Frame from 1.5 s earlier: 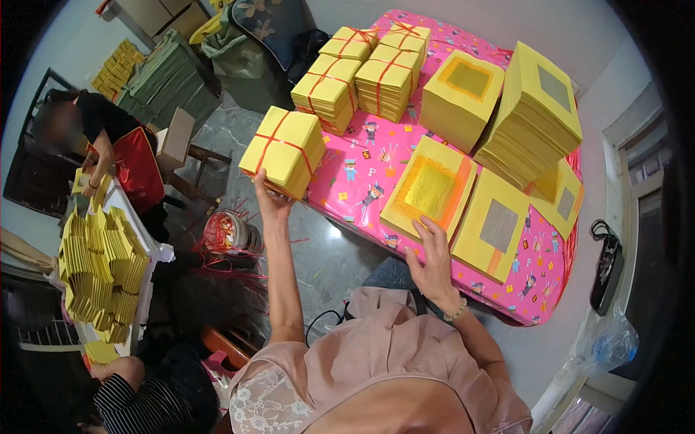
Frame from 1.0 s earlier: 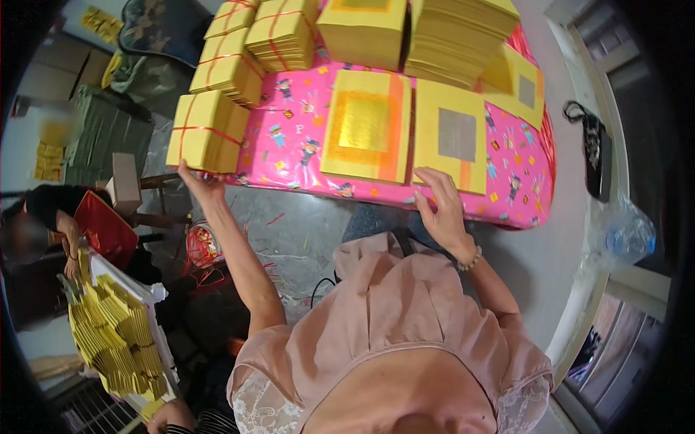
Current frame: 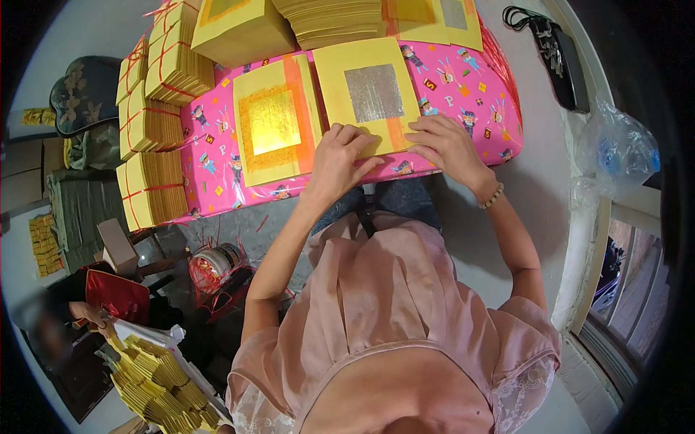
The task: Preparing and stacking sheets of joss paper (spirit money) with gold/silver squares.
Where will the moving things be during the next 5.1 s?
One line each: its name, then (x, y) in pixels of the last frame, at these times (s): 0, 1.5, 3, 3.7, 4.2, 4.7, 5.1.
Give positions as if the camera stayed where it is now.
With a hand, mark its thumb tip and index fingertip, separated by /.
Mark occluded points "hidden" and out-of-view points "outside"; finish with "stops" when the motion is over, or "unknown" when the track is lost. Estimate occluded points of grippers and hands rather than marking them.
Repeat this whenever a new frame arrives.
yellow joss paper with silver square: (367, 95) (363, 69) (356, 68) (360, 62) stops
left hand: (379, 161)/(374, 139) (381, 125)/(386, 91) (390, 113)/(382, 74) (389, 113)/(380, 78) (387, 114)/(380, 77) (375, 124)/(359, 79) (373, 117)/(356, 76)
right hand: (415, 151)/(413, 137) (406, 66)/(411, 64) (349, 54)/(347, 49) (398, 104)/(386, 75) (391, 120)/(385, 86) (389, 125)/(377, 91) (388, 114)/(378, 85)

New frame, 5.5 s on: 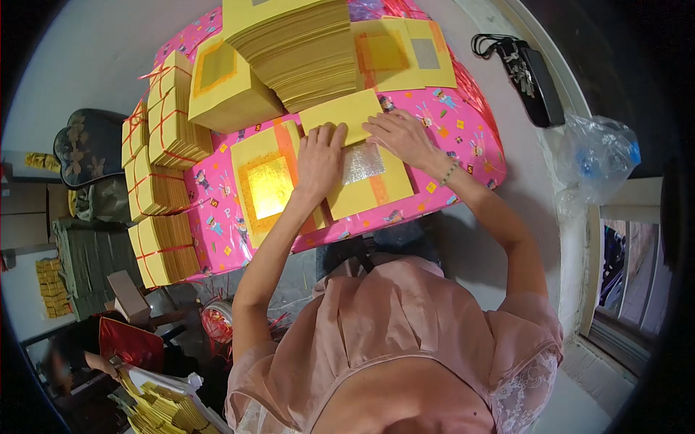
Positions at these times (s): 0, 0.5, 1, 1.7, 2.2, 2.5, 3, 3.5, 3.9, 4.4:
yellow joss paper with silver square: (342, 119) (385, 122) (435, 142) stops
yellow joss paper with silver square: (361, 165) (361, 165) (361, 165) (355, 153) (354, 153) (354, 153) (353, 152) (349, 140) (349, 123) (348, 124)
left hand: (344, 151)/(342, 125) (370, 155)/(378, 124) (375, 207)/(367, 180) (371, 208)/(365, 192) (369, 201)/(367, 194) (370, 200)/(367, 193) (368, 198)/(366, 191) (363, 189)/(363, 164) (375, 171)/(364, 131) (372, 163)/(359, 124)
right hand: (371, 145)/(367, 126) (420, 118)/(420, 103) (465, 148)/(469, 133) (403, 200)/(399, 186) (402, 193)/(400, 187) (402, 191)/(401, 186) (399, 194)/(398, 184) (385, 143)/(385, 136) (365, 101)/(367, 95) (341, 110)/(332, 103)

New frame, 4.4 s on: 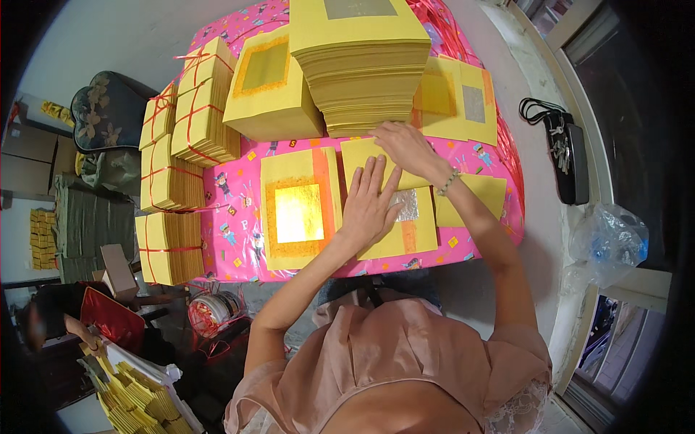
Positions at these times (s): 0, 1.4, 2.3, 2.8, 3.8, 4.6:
yellow joss paper with silver square: (387, 163) (384, 164) (384, 164) (385, 163) (384, 164) (453, 189)
left hand: (401, 205)/(398, 166) (398, 205)/(394, 173) (396, 205)/(396, 169) (396, 209)/(386, 169) (376, 198)/(379, 171) (424, 213)/(448, 191)
right hand: (380, 144)/(372, 134) (387, 160)/(380, 141) (400, 215)/(401, 181) (394, 226)/(399, 183) (403, 190)/(397, 176) (481, 183)/(483, 159)

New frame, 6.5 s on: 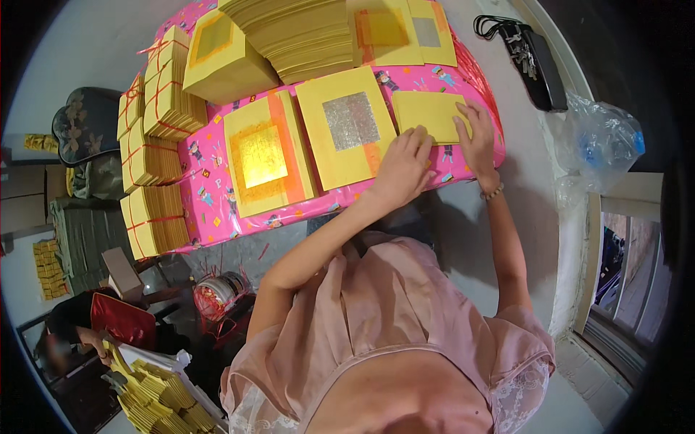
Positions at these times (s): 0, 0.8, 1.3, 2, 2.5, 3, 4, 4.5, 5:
yellow joss paper with silver square: (349, 123) (349, 123) (348, 120) (344, 98) stops
left hand: (430, 174)/(427, 137) (364, 181)/(363, 168) (363, 175)/(361, 167) (365, 151)/(361, 114) (367, 137)/(356, 97) (367, 136)/(356, 99) (368, 140)/(355, 107) (371, 141)/(354, 100) (368, 145)/(355, 101)
right hand: (455, 120)/(458, 107) (397, 170)/(396, 163) (396, 163)/(396, 157) (375, 81)/(380, 80) (357, 67)/(360, 62) (332, 82)/(330, 79) (343, 96)/(329, 80) (374, 138)/(361, 109) (372, 152)/(362, 116)

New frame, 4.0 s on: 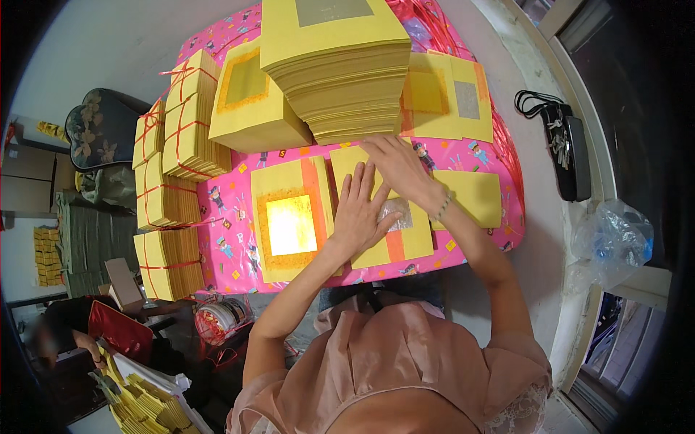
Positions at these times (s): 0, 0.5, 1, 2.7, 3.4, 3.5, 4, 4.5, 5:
yellow joss paper with silver square: (375, 171) (375, 169) (375, 169) (463, 182) (458, 194) (456, 193) (458, 201) (465, 200) (465, 200)
left hand: (397, 214)/(388, 177) (400, 216)/(389, 172) (396, 219)/(389, 172) (432, 212)/(458, 190) (433, 225)/(443, 215) (433, 225)/(442, 215) (431, 238)/(439, 219) (385, 259)/(384, 235) (383, 256)/(382, 246)
right hand: (377, 165)/(365, 145) (404, 213)/(395, 182) (400, 226)/(395, 189) (492, 195)/(492, 177) (481, 202)/(487, 187) (482, 203)/(488, 187) (485, 204)/(488, 190) (419, 253)/(414, 236) (419, 250)/(421, 244)

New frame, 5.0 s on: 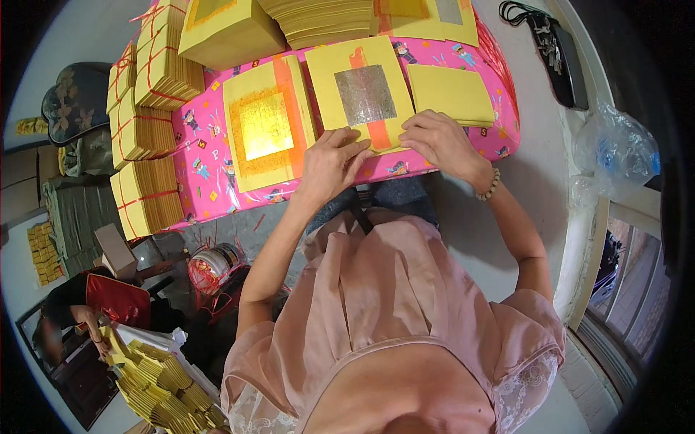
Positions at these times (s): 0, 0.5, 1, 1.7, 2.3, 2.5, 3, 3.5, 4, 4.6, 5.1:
yellow joss paper with silver square: (363, 95) (363, 95) (361, 92) (355, 61) stops
left hand: (367, 154)/(366, 143) (367, 151)/(365, 144) (366, 146)/(364, 141) (381, 124)/(379, 81) (380, 109)/(370, 67) unknown
right hand: (407, 146)/(409, 140) (406, 141)/(410, 138) (406, 140)/(409, 135) (382, 47)/(382, 40) (355, 47)/(353, 38) (348, 49)/(345, 42) (347, 52)/(340, 47) (345, 53)/(341, 48) (387, 97)/(377, 74) (381, 127)/(377, 90) (380, 123)/(376, 89)

